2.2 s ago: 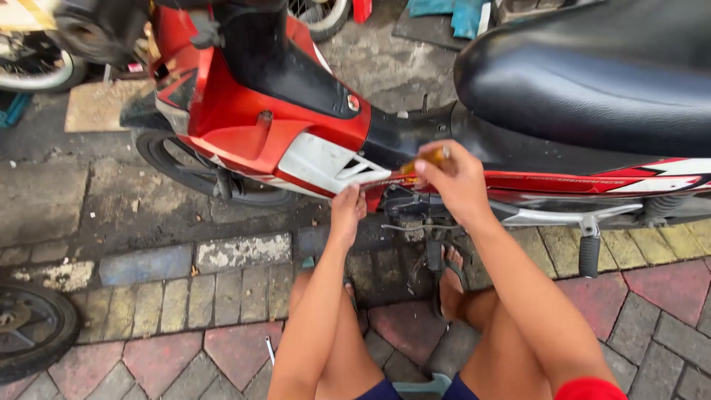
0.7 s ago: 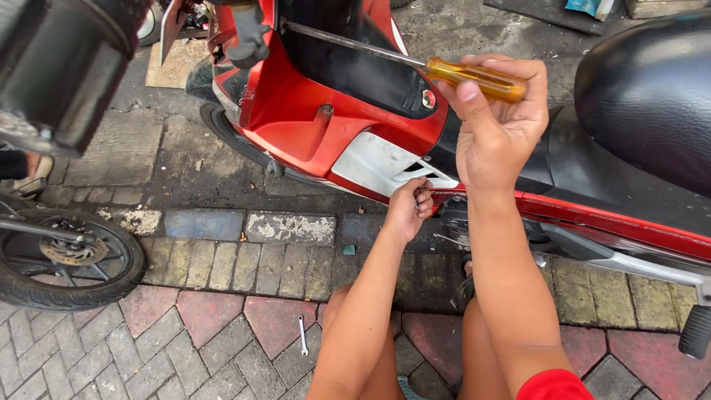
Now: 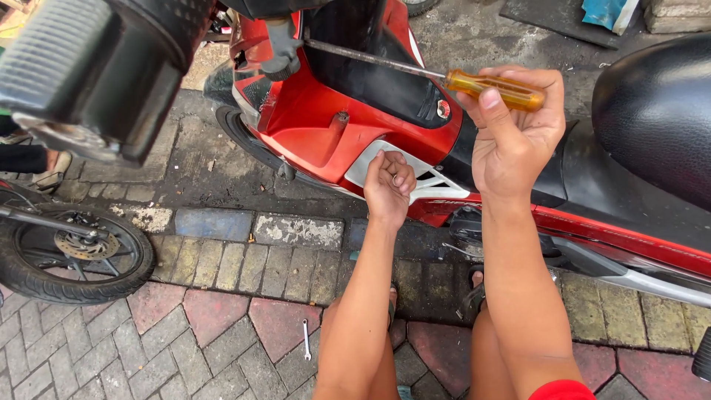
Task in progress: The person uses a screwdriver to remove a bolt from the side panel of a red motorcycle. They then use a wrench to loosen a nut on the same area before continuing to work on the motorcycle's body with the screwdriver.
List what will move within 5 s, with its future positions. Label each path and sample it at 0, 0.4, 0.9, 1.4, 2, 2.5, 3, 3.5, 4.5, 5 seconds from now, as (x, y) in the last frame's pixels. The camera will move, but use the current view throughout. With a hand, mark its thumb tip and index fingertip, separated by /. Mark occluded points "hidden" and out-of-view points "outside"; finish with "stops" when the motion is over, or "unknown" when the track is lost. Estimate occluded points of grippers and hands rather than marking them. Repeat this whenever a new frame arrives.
screwdriver with amber handle: (444, 78) (460, 76) (458, 75) (462, 76) (499, 79) (494, 76) (469, 79) (510, 75) (447, 77) (440, 77)
handful of small screws and washer: (410, 188) (399, 177) (385, 181) stops
left hand: (383, 152)/(401, 164) (398, 169)/(400, 146) (384, 175)/(394, 140) (375, 165)/(394, 139) (375, 164)/(395, 137) (370, 163)/(389, 146) (366, 161)/(386, 145) (387, 171)/(384, 142) (373, 155)/(385, 138) (375, 157)/(389, 142)
right hand: (488, 91)/(509, 82) (504, 91)/(527, 85) (503, 90)/(526, 83) (507, 88)/(532, 83) (550, 84)/(571, 75) (544, 89)/(569, 79) (515, 92)/(541, 79) (562, 85)/(586, 76) (489, 96)/(515, 85) (479, 96)/(507, 83)

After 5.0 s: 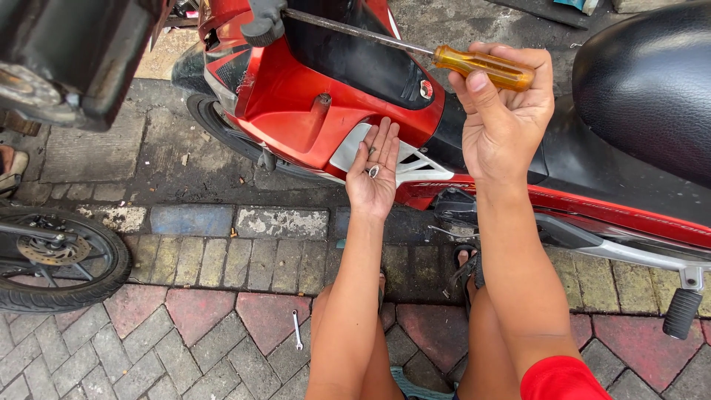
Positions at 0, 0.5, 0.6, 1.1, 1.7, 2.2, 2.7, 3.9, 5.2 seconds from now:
screwdriver with amber handle: (432, 54) (436, 53) (433, 53) (425, 61) (424, 65) (422, 62) (427, 60) (430, 52) (417, 42)
left hand: (363, 143)/(376, 127) (355, 144)/(378, 130) (354, 143)/(378, 130) (353, 144)/(380, 130) (353, 143)/(381, 130) (355, 143)/(382, 130) (364, 139)/(391, 127) (350, 143)/(374, 130) (356, 144)/(371, 135)
right hand: (473, 74)/(501, 59) (477, 72)/(504, 59) (474, 75)/(502, 60) (493, 63)/(470, 63) (478, 73)/(462, 63) (500, 47)/(448, 59) (452, 75)/(434, 71) (428, 64)/(463, 57) (439, 55)/(439, 44)

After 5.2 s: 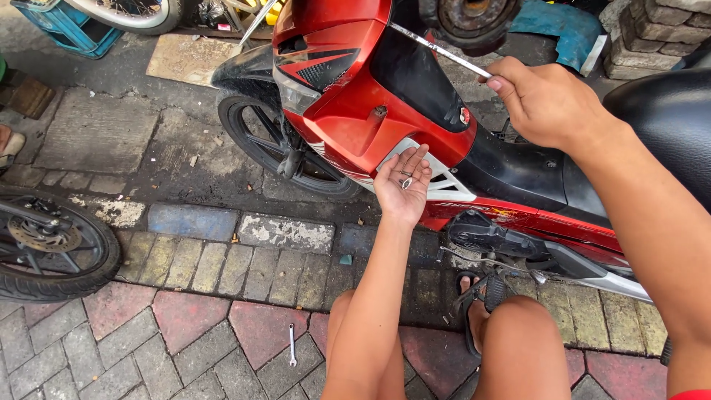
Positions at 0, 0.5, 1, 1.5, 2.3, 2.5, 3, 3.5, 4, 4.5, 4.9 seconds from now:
screwdriver with amber handle: (475, 70) (478, 67) (505, 74) (496, 81) (493, 85) (491, 84) (478, 97) (481, 90) stops
right hand: (496, 83)/(494, 74) (486, 76)/(501, 64) (516, 90)/(525, 61) (583, 75)/(556, 75) (576, 97)/(545, 92) (547, 97)/(540, 84) (532, 106)/(518, 96) (553, 98)/(524, 90) (525, 105)/(525, 88) (523, 105)/(524, 90) (512, 114)/(530, 92)

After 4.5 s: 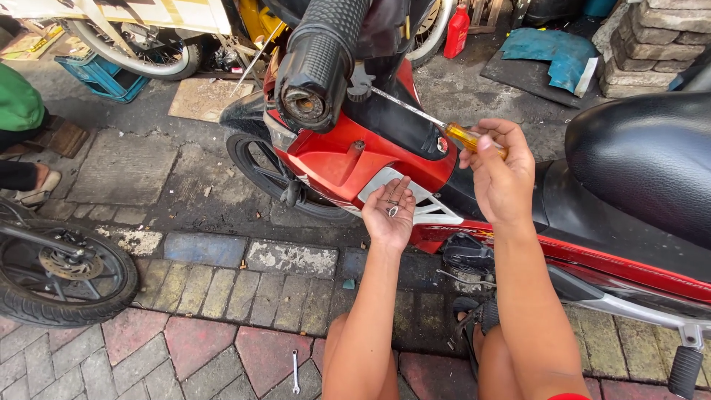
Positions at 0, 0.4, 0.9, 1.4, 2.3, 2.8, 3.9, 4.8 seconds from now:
left hand: (382, 187)/(396, 182) (383, 188)/(395, 183) (364, 114)/(373, 109) (345, 88)/(349, 79) (346, 84)/(346, 75) stops
right hand: (482, 137)/(484, 124) (475, 145)/(490, 125) (474, 140)/(486, 125) (479, 137)/(478, 130) (484, 140)/(469, 136) (461, 149)/(475, 134) (469, 147)/(481, 133) (477, 144)/(471, 137)

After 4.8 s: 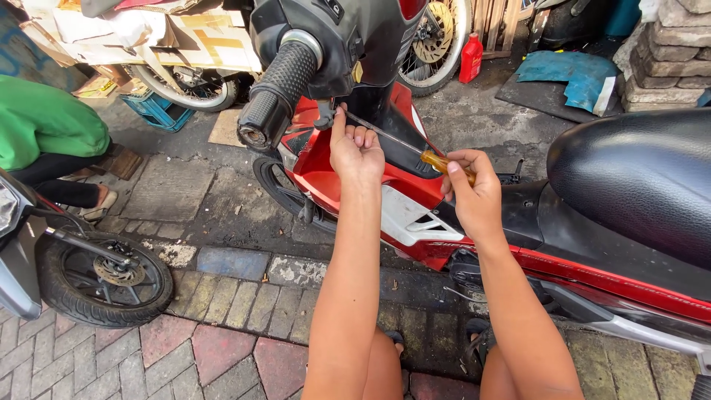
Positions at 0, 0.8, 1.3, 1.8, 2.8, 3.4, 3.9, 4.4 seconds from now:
screwdriver with amber handle: (421, 154) (424, 148) (425, 148) (427, 148) (448, 160) (511, 197) (541, 218) (563, 184)
handful of small screws and washer: hidden hidden hidden hidden hidden (372, 274) (416, 256) (414, 249)
left hand: (340, 109)/(345, 104) (342, 110)/(347, 104) (340, 108)/(348, 100) (339, 109)/(348, 100) (360, 125)/(362, 112) (374, 257)/(372, 253) (418, 249)/(422, 248) (412, 226)/(429, 228)
right hand: (455, 163)/(451, 157) (447, 167)/(454, 158) (447, 166)/(454, 161) (456, 162)/(457, 158) (481, 172)/(485, 159) (543, 213)/(547, 201) (587, 227)/(608, 215) (610, 206)/(635, 207)

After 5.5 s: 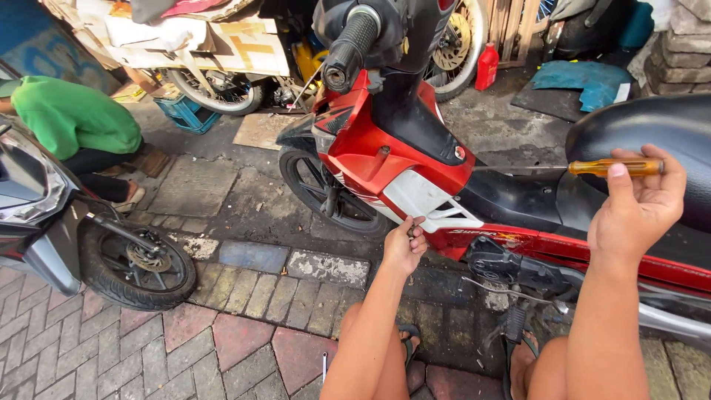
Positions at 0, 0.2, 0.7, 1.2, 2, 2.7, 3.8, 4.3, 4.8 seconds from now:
screwdriver with amber handle: (568, 168) (556, 149) (539, 131) (533, 137) (534, 134) (543, 122) (525, 123) (522, 122) (519, 124)
handful of small screws and washer: (412, 232) (424, 218) (449, 205) (451, 200) (454, 192) hidden (444, 201) stops
left hand: (410, 217)/(423, 218) (424, 204)/(436, 204) (450, 190)/(450, 198) (448, 176)/(461, 172) (459, 171)/(468, 167) (452, 173)/(462, 169) (449, 185)/(456, 182) stops
right hand: (618, 164)/(647, 151) (600, 139)/(624, 121) (576, 116)/(595, 91) (568, 120)/(586, 95) (573, 118)/(593, 93) (550, 112)/(593, 86) (534, 115)/(570, 89) (558, 96)/(569, 86) (552, 101)/(563, 104)

